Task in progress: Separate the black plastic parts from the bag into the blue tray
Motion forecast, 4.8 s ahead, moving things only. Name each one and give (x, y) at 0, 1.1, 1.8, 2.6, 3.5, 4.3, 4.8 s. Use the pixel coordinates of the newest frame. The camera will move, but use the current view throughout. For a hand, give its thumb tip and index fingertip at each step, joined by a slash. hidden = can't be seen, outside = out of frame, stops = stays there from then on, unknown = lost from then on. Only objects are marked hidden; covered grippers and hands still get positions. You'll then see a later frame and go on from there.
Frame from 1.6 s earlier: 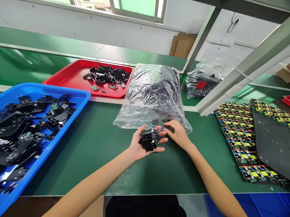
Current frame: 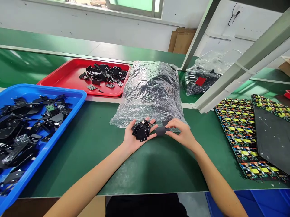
handful of black plastic parts: (141, 131) (149, 139) (146, 137) (142, 133) (139, 129) (143, 132) (143, 132)
flat black plastic plate: (161, 131) (153, 134) (153, 133) (149, 127) (145, 123) (149, 126) hidden
flat black plastic plate: hidden hidden (165, 122) (160, 124) (163, 125) (163, 127) (154, 127)
left hand: (138, 121)/(149, 118) (146, 127)/(158, 126) (144, 126)/(155, 124) (137, 121)/(150, 120) (134, 119)/(146, 116) (139, 121)/(151, 119) (139, 121)/(151, 120)
right hand: (167, 132)/(166, 129) (161, 137)/(158, 136) (167, 127)/(166, 126) (157, 127)/(164, 123) (166, 123)/(162, 121) (169, 122)/(162, 123) (161, 130)/(156, 127)

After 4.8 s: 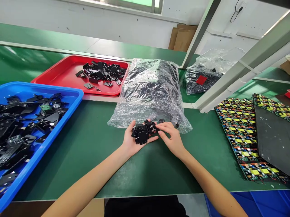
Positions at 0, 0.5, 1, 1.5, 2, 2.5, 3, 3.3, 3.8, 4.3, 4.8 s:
flat black plastic plate: (153, 128) (149, 128) (147, 127) (148, 128) (148, 128) hidden hidden hidden hidden hidden hidden
flat black plastic plate: (161, 121) (163, 125) (165, 124) (160, 129) (160, 129) (154, 130) (150, 127) stops
flat black plastic plate: hidden hidden hidden hidden hidden hidden hidden (173, 121) (168, 126) (159, 131) (159, 131)
right hand: (160, 131)/(155, 127) (160, 130)/(159, 122) (164, 124)/(161, 126) (164, 125)/(159, 129) (165, 125)/(158, 128) (157, 134)/(154, 122) (163, 130)/(158, 121) (173, 123)/(173, 116) (171, 123)/(169, 121) (162, 132)/(159, 124) (163, 131)/(159, 122)

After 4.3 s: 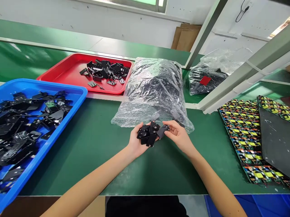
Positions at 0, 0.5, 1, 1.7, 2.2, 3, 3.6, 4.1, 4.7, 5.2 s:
handful of black plastic parts: (148, 134) (148, 134) (148, 134) (148, 134) (147, 134) (147, 133) (147, 133) (147, 133) (144, 132) (138, 131)
flat black plastic plate: (162, 131) (162, 131) (162, 131) (157, 133) (152, 135) (150, 127) (151, 127) (151, 127) (149, 125) hidden
black plastic plate with pins: hidden hidden hidden (147, 155) (147, 155) hidden hidden (143, 157) (146, 143) hidden
left hand: (145, 124)/(153, 123) (145, 124)/(153, 123) (145, 124)/(154, 124) (146, 124)/(153, 125) (147, 125)/(152, 126) (144, 124)/(153, 125) (144, 125)/(154, 125) (144, 124)/(153, 124) (143, 125)/(150, 126) (144, 120)/(148, 118)
right hand: (165, 132)/(162, 123) (167, 131)/(163, 121) (168, 131)/(163, 122) (164, 132)/(158, 124) (160, 133)/(155, 125) (148, 157)/(142, 155) (144, 165)/(147, 160) (147, 164)/(148, 166) (151, 140)/(144, 140) (131, 133)/(125, 130)

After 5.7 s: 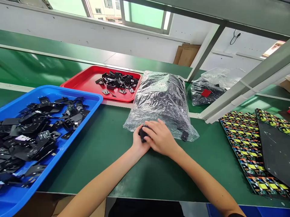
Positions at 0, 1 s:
handful of black plastic parts: (143, 134) (153, 141)
left hand: (144, 126)/(146, 127) (152, 132)/(158, 131)
right hand: (147, 136)/(143, 129) (170, 118)/(172, 111)

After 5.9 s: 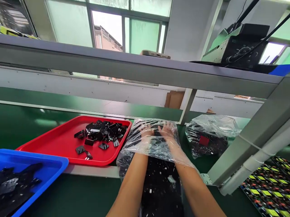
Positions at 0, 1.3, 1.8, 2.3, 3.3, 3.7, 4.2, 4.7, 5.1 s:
large clear bag of black parts: (154, 151) hidden (154, 158) (152, 161) (150, 163) (154, 175) (153, 181) stops
heap of black plastic parts: (159, 181) hidden (158, 190) (151, 201) outside outside outside stops

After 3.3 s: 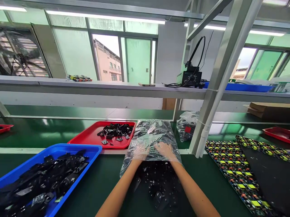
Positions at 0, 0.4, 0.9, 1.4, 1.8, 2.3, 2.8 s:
large clear bag of black parts: (152, 145) (154, 147) (154, 150) (154, 150) (154, 150) (154, 144) (154, 141)
heap of black plastic parts: (156, 181) (162, 187) (158, 181) stops
left hand: (150, 148)/(149, 143) (152, 159)/(153, 151) (116, 203)/(118, 186) outside/(107, 202) (115, 200)/(118, 189) (134, 151)/(134, 149) (140, 148)/(135, 152)
right hand: (155, 145)/(156, 146) (161, 156)/(161, 148) outside/(209, 216) outside/(207, 209) (202, 198)/(199, 185) (174, 147)/(176, 152) (169, 144)/(172, 150)

